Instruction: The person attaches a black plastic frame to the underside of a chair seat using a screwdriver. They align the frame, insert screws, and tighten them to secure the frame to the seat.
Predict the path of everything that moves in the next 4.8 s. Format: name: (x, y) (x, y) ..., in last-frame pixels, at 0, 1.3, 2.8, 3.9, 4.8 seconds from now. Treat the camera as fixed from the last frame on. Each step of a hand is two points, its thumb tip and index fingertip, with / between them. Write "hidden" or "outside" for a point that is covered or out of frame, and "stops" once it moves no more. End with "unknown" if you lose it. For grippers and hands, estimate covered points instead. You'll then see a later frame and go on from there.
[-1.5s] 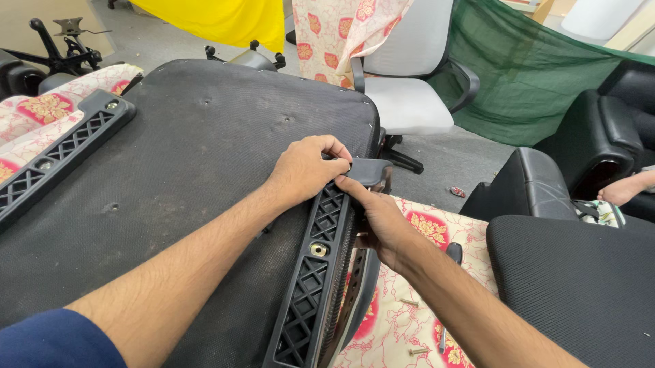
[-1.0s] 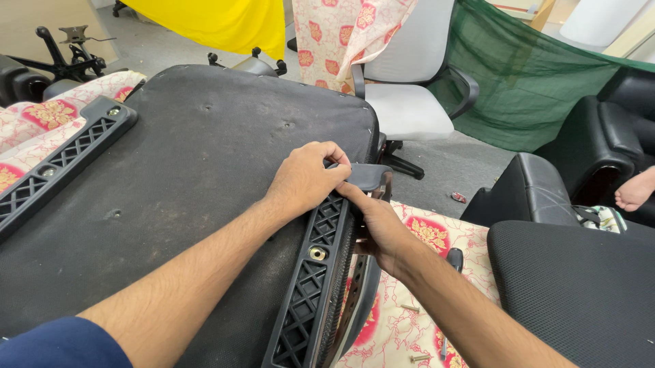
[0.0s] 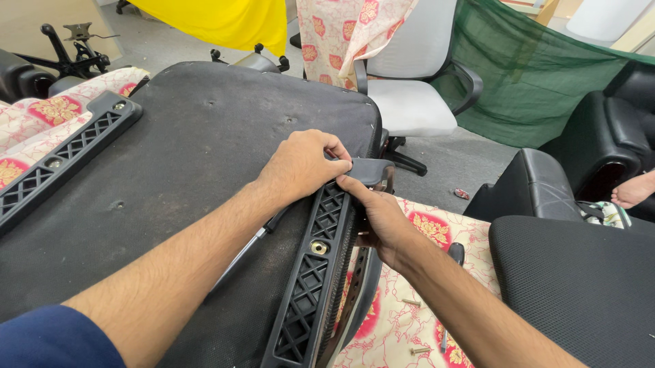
black-handled screwdriver: (266, 229) hidden (270, 227) (257, 154) (262, 162)
left hand: (345, 166)/(341, 165) (350, 164)/(343, 162) (326, 174)/(311, 158) (344, 169)/(343, 161) (345, 167)/(343, 161)

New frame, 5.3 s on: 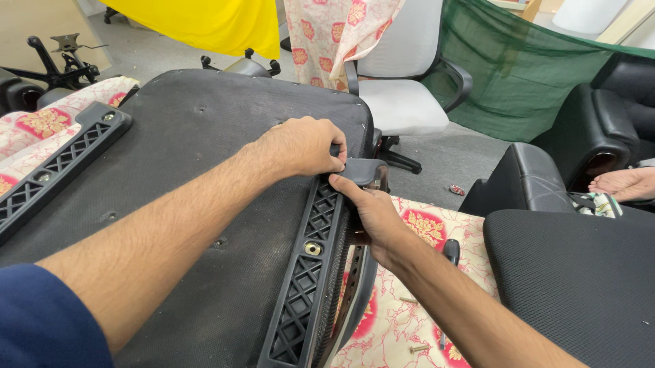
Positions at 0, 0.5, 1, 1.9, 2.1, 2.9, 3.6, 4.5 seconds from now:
black plastic lattice armrest frame: (312, 248) (313, 250) (312, 251) (310, 245) (310, 245) (310, 233) (307, 239) (308, 245)
black-handled screwdriver: (253, 169) (253, 169) (256, 179) hidden hidden (268, 156) (260, 176) (283, 162)
left hand: (336, 171)/(336, 162) (334, 171)/(335, 164) (338, 169)/(333, 163) (339, 165)/(335, 163) (338, 169)/(332, 164) (302, 159)/(305, 142) (320, 177)/(300, 156) (331, 168)/(326, 155)
right hand: (334, 179)/(332, 197) (334, 178)/(331, 199) (334, 180)/(329, 198) (333, 178)/(326, 203) (333, 180)/(328, 204) (365, 170)/(373, 176) (338, 179)/(329, 203) (326, 186)/(320, 193)

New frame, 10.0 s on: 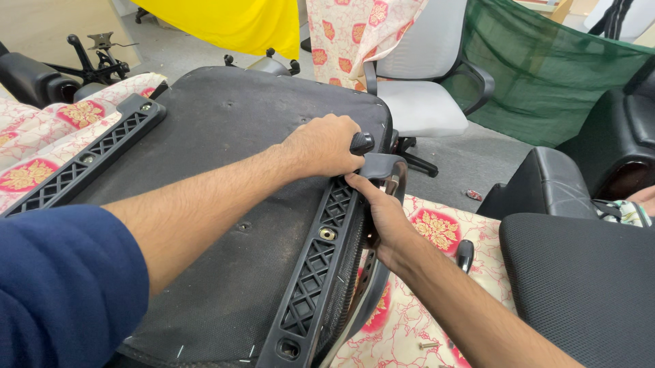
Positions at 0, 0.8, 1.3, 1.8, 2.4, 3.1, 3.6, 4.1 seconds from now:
black-handled screwdriver: (305, 150) (344, 75) (359, 82) (374, 85) (368, 82) (360, 83) (377, 87) (364, 85)
left hand: (352, 161)/(346, 153) (353, 9)/(342, 3) (375, 32)/(362, 22) (391, 75)/(386, 44) (376, 84)/(376, 63) (382, 88)/(363, 79) (377, 92)/(377, 73) (388, 100)/(381, 86)

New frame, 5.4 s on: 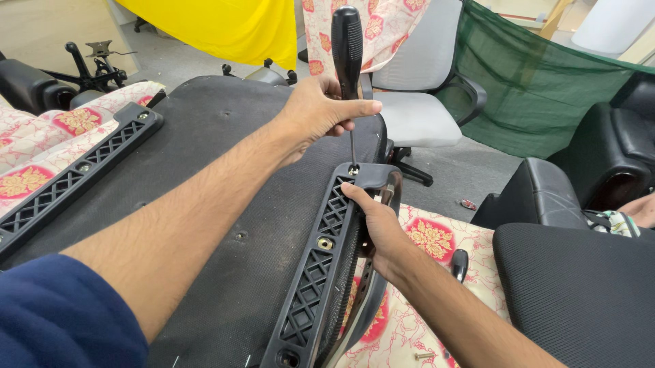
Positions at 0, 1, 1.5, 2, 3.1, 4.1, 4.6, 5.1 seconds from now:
black-handled screwdriver: (350, 97) (340, 95) (358, 93) (358, 95) (352, 99) (362, 97) (359, 93) (320, 83)
left hand: (376, 111)/(357, 102) (362, 89)/(359, 82) (383, 99)/(361, 97) (369, 102)/(370, 91) (377, 105)/(357, 98) (374, 107)/(370, 100) (370, 101)/(370, 93) (340, 90)/(311, 92)

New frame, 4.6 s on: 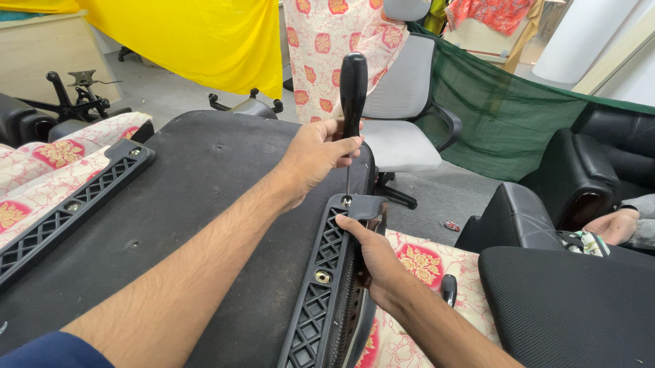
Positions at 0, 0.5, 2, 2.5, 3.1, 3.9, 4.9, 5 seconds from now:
black-handled screwdriver: (351, 131) (314, 122) hidden hidden hidden hidden hidden hidden
left hand: (362, 139)/(361, 130) (333, 128)/(306, 129) (347, 206)/(347, 202) (350, 205)/(347, 199) (353, 204)/(343, 196) (352, 205)/(346, 197) stops

